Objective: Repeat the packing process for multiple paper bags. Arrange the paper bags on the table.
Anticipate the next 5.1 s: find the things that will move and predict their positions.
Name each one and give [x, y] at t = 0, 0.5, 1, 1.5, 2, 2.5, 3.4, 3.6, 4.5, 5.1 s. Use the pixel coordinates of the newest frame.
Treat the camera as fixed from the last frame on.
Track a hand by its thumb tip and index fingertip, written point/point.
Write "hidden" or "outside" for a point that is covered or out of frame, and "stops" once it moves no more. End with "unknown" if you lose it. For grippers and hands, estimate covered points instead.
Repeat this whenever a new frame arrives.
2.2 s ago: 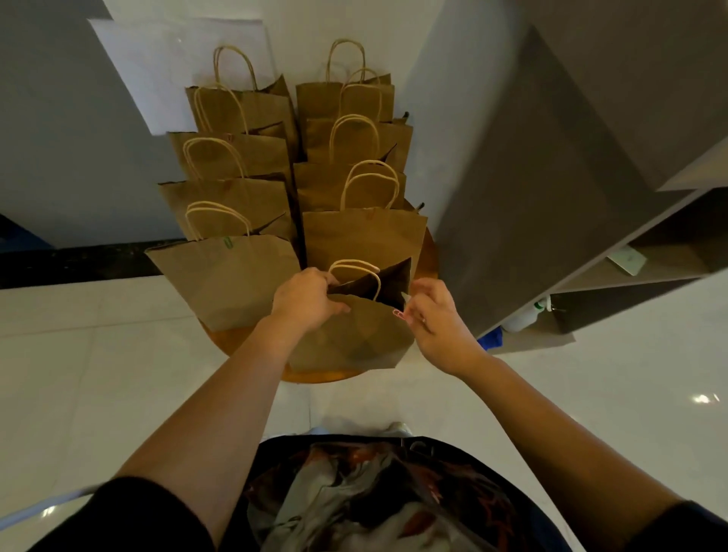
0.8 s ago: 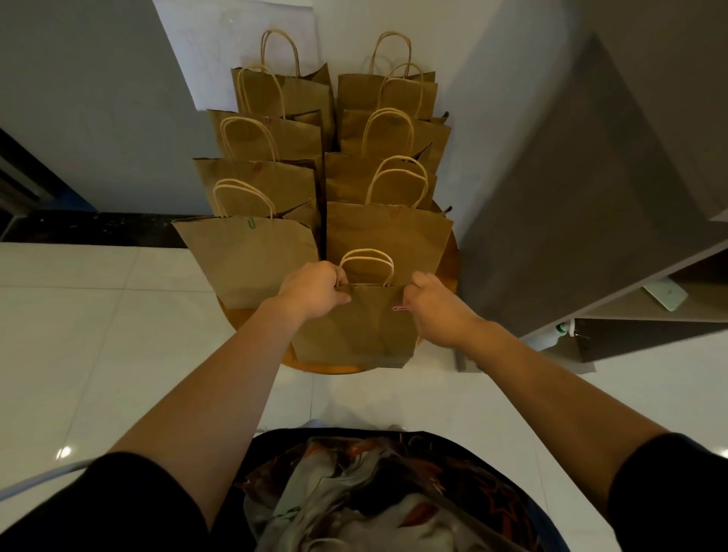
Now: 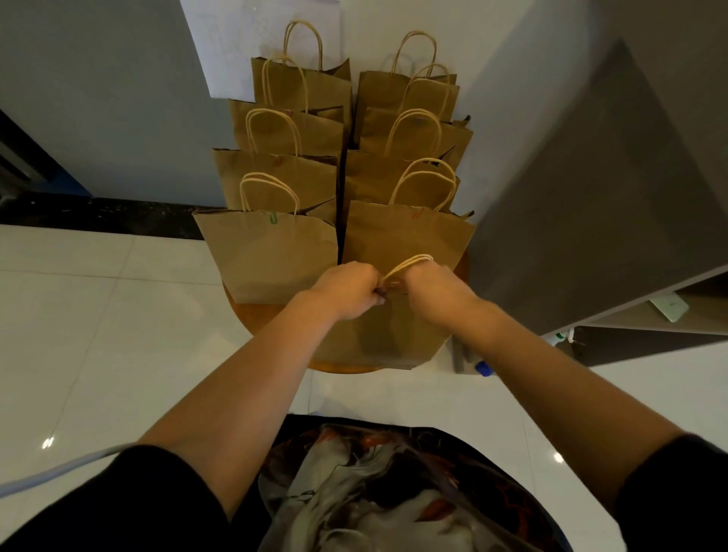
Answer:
brown paper bag: [381, 330] [386, 332] [383, 333] [382, 331] [382, 333] [382, 333] [377, 327] [374, 331] [358, 319] [358, 319]
left hand: [384, 295]/[382, 303] [387, 287]/[380, 303] [387, 287]/[379, 303] [387, 284]/[377, 302] [390, 283]/[384, 297] [379, 277]/[380, 283] [332, 302]/[335, 287] [329, 321]/[324, 307] [321, 246]/[331, 217] [382, 213]/[380, 224]
right hand: [407, 289]/[398, 283] [389, 279]/[386, 289] [394, 272]/[390, 277] [395, 275]/[390, 283] [391, 282]/[381, 283] [403, 281]/[394, 283] [422, 325]/[431, 291] [421, 320]/[422, 302] [451, 270]/[441, 247] [461, 222]/[456, 223]

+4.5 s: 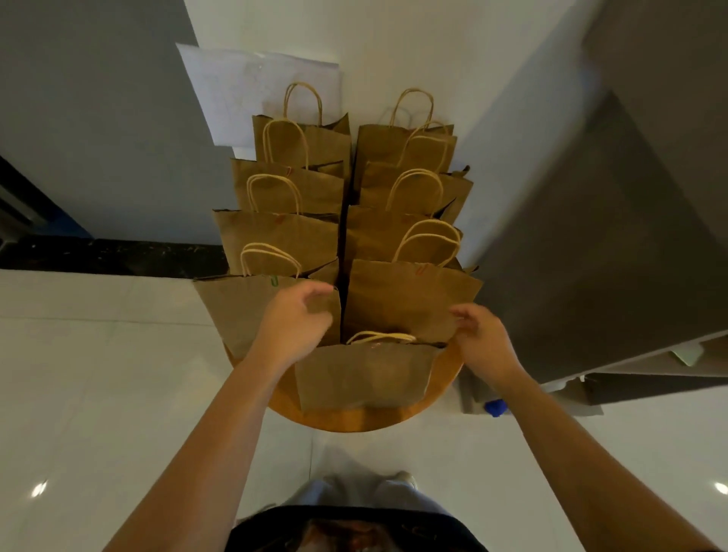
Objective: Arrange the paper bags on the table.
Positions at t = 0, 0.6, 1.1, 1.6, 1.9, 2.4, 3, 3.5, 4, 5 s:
brown paper bag: [407, 298] [420, 293] [427, 292] stops
brown paper bag: [398, 233] [398, 233] [398, 233] [414, 240] [425, 244] stops
left hand: [323, 312]/[333, 281] [385, 269]/[383, 279] [388, 257]/[397, 247] [383, 210]/[385, 213] [398, 217]/[399, 217] [380, 176]/[368, 148] [383, 166]/[387, 162] [369, 157]/[372, 161] [329, 136]/[333, 142] [252, 171]/[246, 158]
right hand: [458, 330]/[447, 305] [465, 276]/[460, 276] [477, 255]/[469, 248] [445, 230]/[443, 223] [461, 226]/[458, 226] [456, 183]/[463, 159] [466, 180]/[464, 185] [437, 143]/[437, 129] [433, 82]/[431, 68] [342, 180]/[347, 170]

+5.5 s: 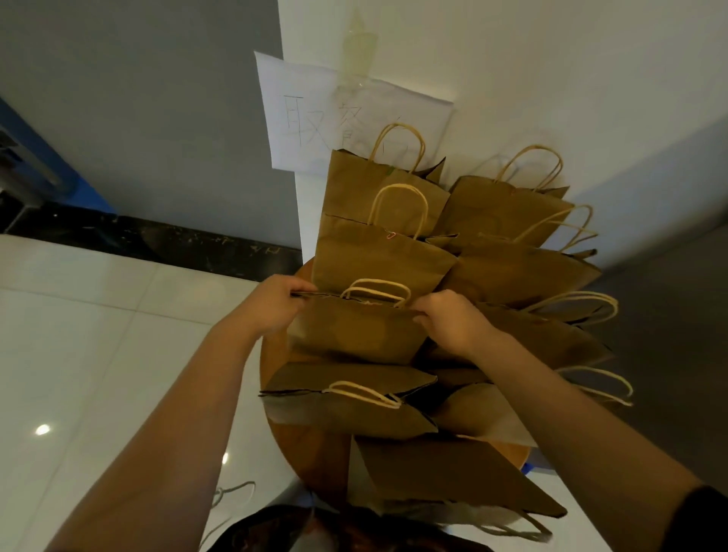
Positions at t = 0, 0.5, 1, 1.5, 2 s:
brown paper bag: [444, 483] [444, 483] [444, 483] [444, 483] [424, 494]
brown paper bag: [347, 401] [347, 401] [367, 399] [380, 412] [367, 435]
left hand: [310, 296]/[321, 287] [283, 365]/[296, 327] [324, 381]/[340, 372] [336, 407]/[320, 349] [412, 483]/[399, 500]
right hand: [415, 312]/[411, 316] [420, 371]/[406, 327] [421, 391]/[430, 418] [440, 412]/[443, 379] [483, 498]/[476, 494]

